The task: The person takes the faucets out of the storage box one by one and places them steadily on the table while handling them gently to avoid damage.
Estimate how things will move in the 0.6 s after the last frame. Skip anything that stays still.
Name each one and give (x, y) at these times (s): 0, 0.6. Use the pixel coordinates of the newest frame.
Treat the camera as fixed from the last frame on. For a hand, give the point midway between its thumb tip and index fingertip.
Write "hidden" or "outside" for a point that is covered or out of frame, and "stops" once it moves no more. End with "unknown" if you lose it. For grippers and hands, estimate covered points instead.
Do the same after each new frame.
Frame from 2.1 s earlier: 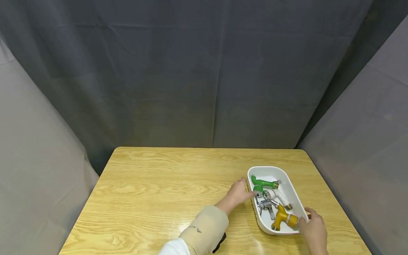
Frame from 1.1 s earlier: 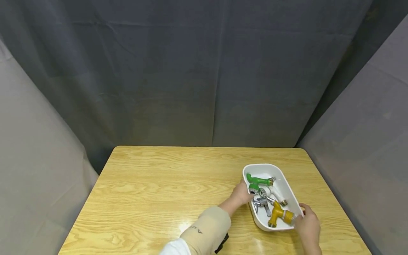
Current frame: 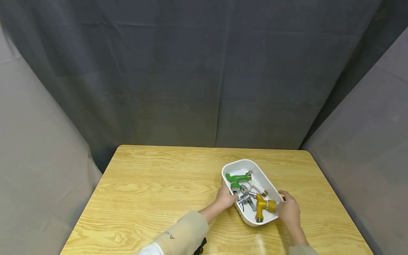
white plastic storage box: (252, 192) (237, 191)
yellow faucet: (261, 204) (249, 200)
chrome faucet: (246, 199) (234, 198)
left hand: (236, 185) (224, 187)
right hand: (285, 195) (269, 188)

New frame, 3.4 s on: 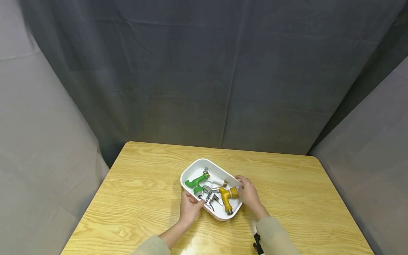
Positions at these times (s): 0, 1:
left hand: (204, 195) (192, 168)
right hand: (243, 180) (246, 192)

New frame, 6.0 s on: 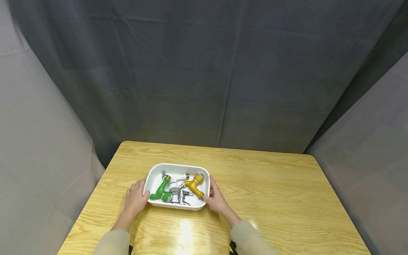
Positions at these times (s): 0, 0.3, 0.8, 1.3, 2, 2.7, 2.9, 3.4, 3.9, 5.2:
right hand: (213, 184) (213, 184) (213, 184) (213, 184) (213, 174) (198, 177) (197, 179) (197, 182) (198, 185) (199, 185)

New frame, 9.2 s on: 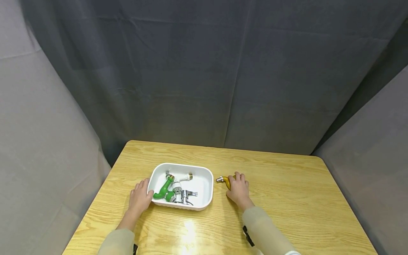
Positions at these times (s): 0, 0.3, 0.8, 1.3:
right hand: (235, 182) (235, 182) (234, 180) (226, 167)

